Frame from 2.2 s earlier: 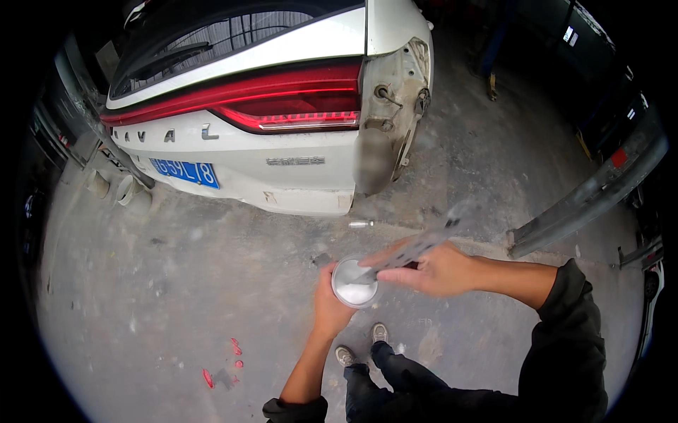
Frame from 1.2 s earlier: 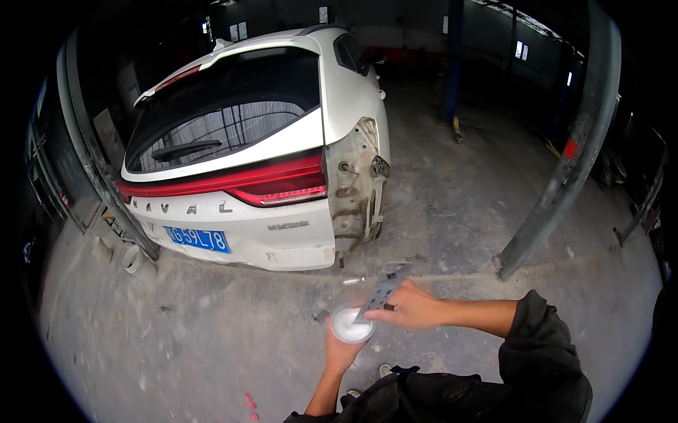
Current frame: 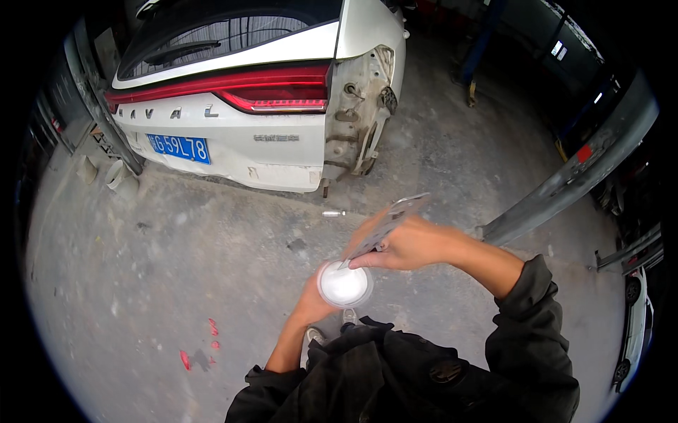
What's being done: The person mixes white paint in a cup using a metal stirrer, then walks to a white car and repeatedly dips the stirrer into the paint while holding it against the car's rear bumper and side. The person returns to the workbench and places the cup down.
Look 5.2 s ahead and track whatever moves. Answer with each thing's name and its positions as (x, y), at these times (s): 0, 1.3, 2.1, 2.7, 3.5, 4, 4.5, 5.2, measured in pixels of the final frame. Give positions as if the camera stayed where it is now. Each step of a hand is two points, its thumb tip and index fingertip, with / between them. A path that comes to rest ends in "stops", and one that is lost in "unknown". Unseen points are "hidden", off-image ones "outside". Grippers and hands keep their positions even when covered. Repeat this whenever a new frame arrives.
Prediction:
clear plastic paint cup: (344, 284) (344, 307) (328, 252) (338, 260) (347, 261) (362, 310) (327, 276) (335, 252)
flat metal paint stirrer: (383, 229) (389, 228) (406, 209) (390, 229) (396, 191) (322, 192) (383, 173) (399, 162)
left hand: (355, 299)/(342, 264) (336, 339)/(353, 299) (341, 270)/(315, 239) (350, 278)/(327, 245) (353, 285)/(331, 247) (343, 342)/(364, 293) (335, 310)/(335, 259) (353, 273)/(315, 236)
right hand: (359, 268)/(359, 253) (347, 291)/(333, 288) (352, 247)/(348, 238) (349, 261)/(339, 250) (348, 250)/(339, 239) (335, 291)/(318, 288) (336, 258)/(329, 242) (350, 221)/(346, 213)

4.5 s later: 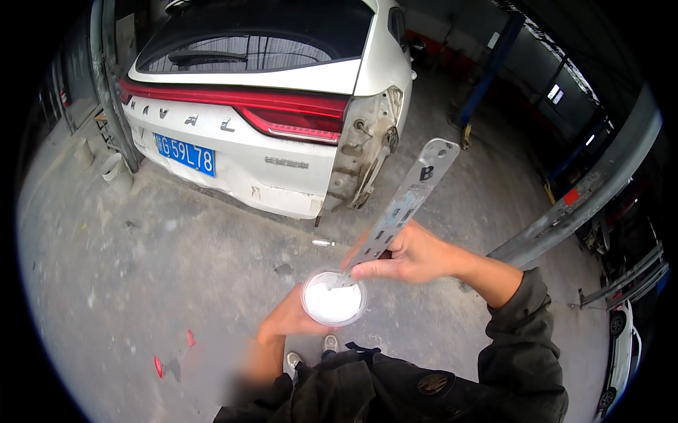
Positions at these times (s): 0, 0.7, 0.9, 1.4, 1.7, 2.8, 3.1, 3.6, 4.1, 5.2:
clear plastic paint cup: (334, 298) (340, 277) (344, 283) (330, 293) (335, 278) (319, 224) (317, 218) (335, 195) (333, 191) (333, 189)
flat metal paint stirrer: (402, 208) (414, 200) (399, 202) (391, 232) (379, 215) (358, 176) (350, 172) (356, 156) (350, 160) (353, 152)
left hand: (339, 330)/(342, 283) (356, 297)/(322, 261) (358, 304)/(327, 263) (346, 312)/(318, 275) (351, 294)/(325, 258) (330, 237)/(312, 210) (325, 228)/(311, 203) (345, 205)/(330, 186) (344, 201)/(329, 182) (343, 198)/(328, 179)
right hand: (356, 279)/(348, 265) (368, 247)/(363, 241) (359, 254)/(357, 244) (346, 271)/(344, 266) (353, 252)/(352, 245) (336, 196)/(339, 201) (336, 189)/(337, 191) (351, 165)/(354, 170) (347, 167)/(350, 171) (355, 145)/(357, 151)

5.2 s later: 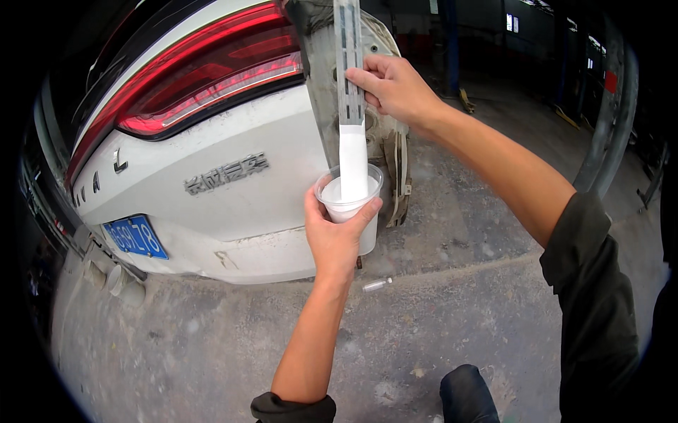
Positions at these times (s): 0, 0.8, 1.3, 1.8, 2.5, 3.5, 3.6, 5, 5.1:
clear plastic paint cup: (349, 194) (349, 191) (350, 191) (349, 198) (348, 203) (352, 199) (350, 201) (390, 341) (385, 360)
flat metal paint stirrer: (351, 95) (330, 88) (327, 87) (320, 68) (311, 70) (349, 96) (346, 73) (382, 271) (347, 250)
left hand: (376, 200)/(331, 179) (380, 197)/(333, 178) (381, 196)/(333, 178) (376, 204)/(332, 184) (371, 208)/(333, 186) (377, 203)/(335, 184) (376, 205)/(334, 186) (433, 348)/(370, 303) (426, 369)/(356, 324)
right hand: (346, 75)/(356, 92) (319, 57)/(343, 72) (317, 55)/(341, 68) (320, 75)/(341, 83) (316, 78)/(334, 82) (350, 119)/(370, 129) (345, 81)/(364, 95) (418, 334)/(418, 310) (390, 359)/(391, 327)

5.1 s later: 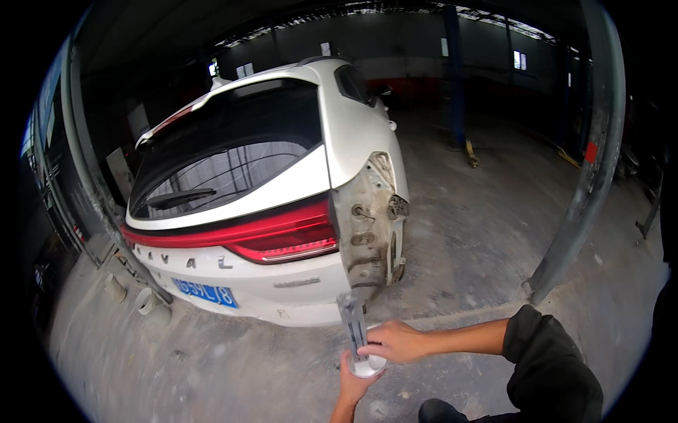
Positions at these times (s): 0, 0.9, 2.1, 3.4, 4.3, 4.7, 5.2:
clear plastic paint cup: (368, 364) (410, 356) (448, 219) (434, 214) (410, 201) stops
flat metal paint stirrer: (355, 328) (415, 299) (413, 206) (397, 196) (399, 169) (393, 169) (390, 176)
left hand: (384, 369)/(357, 349) (419, 373)/(402, 341) (465, 224)/(436, 214) (447, 214)/(421, 212) (421, 196)/(398, 200) stops
right hand: (362, 354)/(366, 348) (414, 334)/(421, 331) (432, 166)/(427, 160) (429, 188)/(417, 191) (400, 164)/(401, 168) (392, 154)/(389, 159) (387, 154)/(385, 158)

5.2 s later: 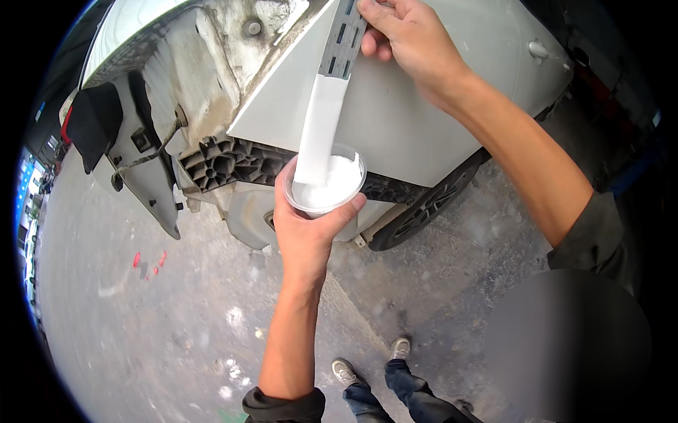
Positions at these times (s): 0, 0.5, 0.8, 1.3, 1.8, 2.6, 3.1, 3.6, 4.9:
clear plastic paint cup: (325, 183) (323, 191) (318, 186) (318, 186) (319, 188) (320, 189) (323, 186) (318, 305) (90, 378)
flat metal paint stirrer: (333, 76) (335, 42) (334, 34) (332, 33) (322, 52) (333, 33) (336, 32) (316, 250) (70, 362)
left hand: (363, 197)/(310, 158) (353, 199)/(305, 160) (341, 193)/(299, 154) (339, 193)/(299, 154) (344, 197)/(302, 156) (349, 197)/(304, 160) (353, 201)/(307, 159) (339, 326)/(294, 280) (88, 368)/(82, 363)
right hand: (359, 9)/(355, 21) (344, 17)/(350, 26) (342, 17)/(347, 24) (341, 16)/(346, 25) (326, 78)/(333, 78) (350, 2)/(349, 10) (352, 5)/(352, 12) (310, 317)/(321, 298) (206, 350)/(233, 359)

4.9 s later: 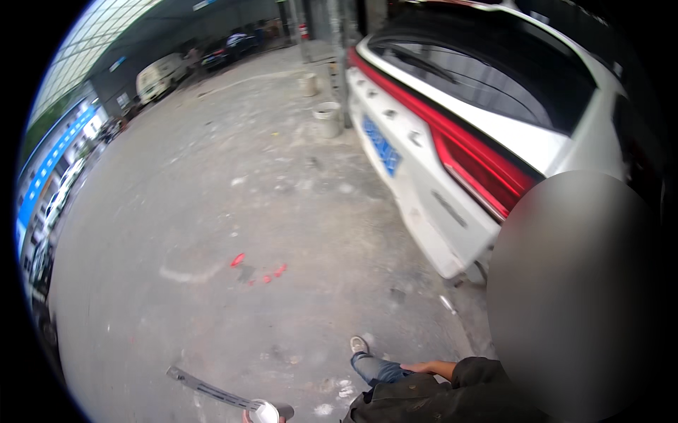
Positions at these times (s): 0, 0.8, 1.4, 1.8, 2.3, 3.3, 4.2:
clear plastic paint cup: (268, 413) (180, 217) (215, 135) (239, 107) (275, 82) (311, 66) (363, 60)
flat metal paint stirrer: (215, 392) (161, 197) (206, 121) (236, 92) (280, 70) (322, 63) (372, 56)
left hand: (277, 403)/(241, 392) (185, 213)/(173, 211) (218, 134)/(212, 134) (242, 106)/(240, 103) (274, 83)/(277, 79) (308, 68)/(315, 65) (361, 62)/(366, 58)
right hand: (400, 365)/(408, 373) (323, 239)/(328, 242) (295, 162)/(299, 167) (306, 159)/(308, 164) (289, 152)/(287, 155) (307, 117)/(305, 122) (383, 76)/(381, 79)

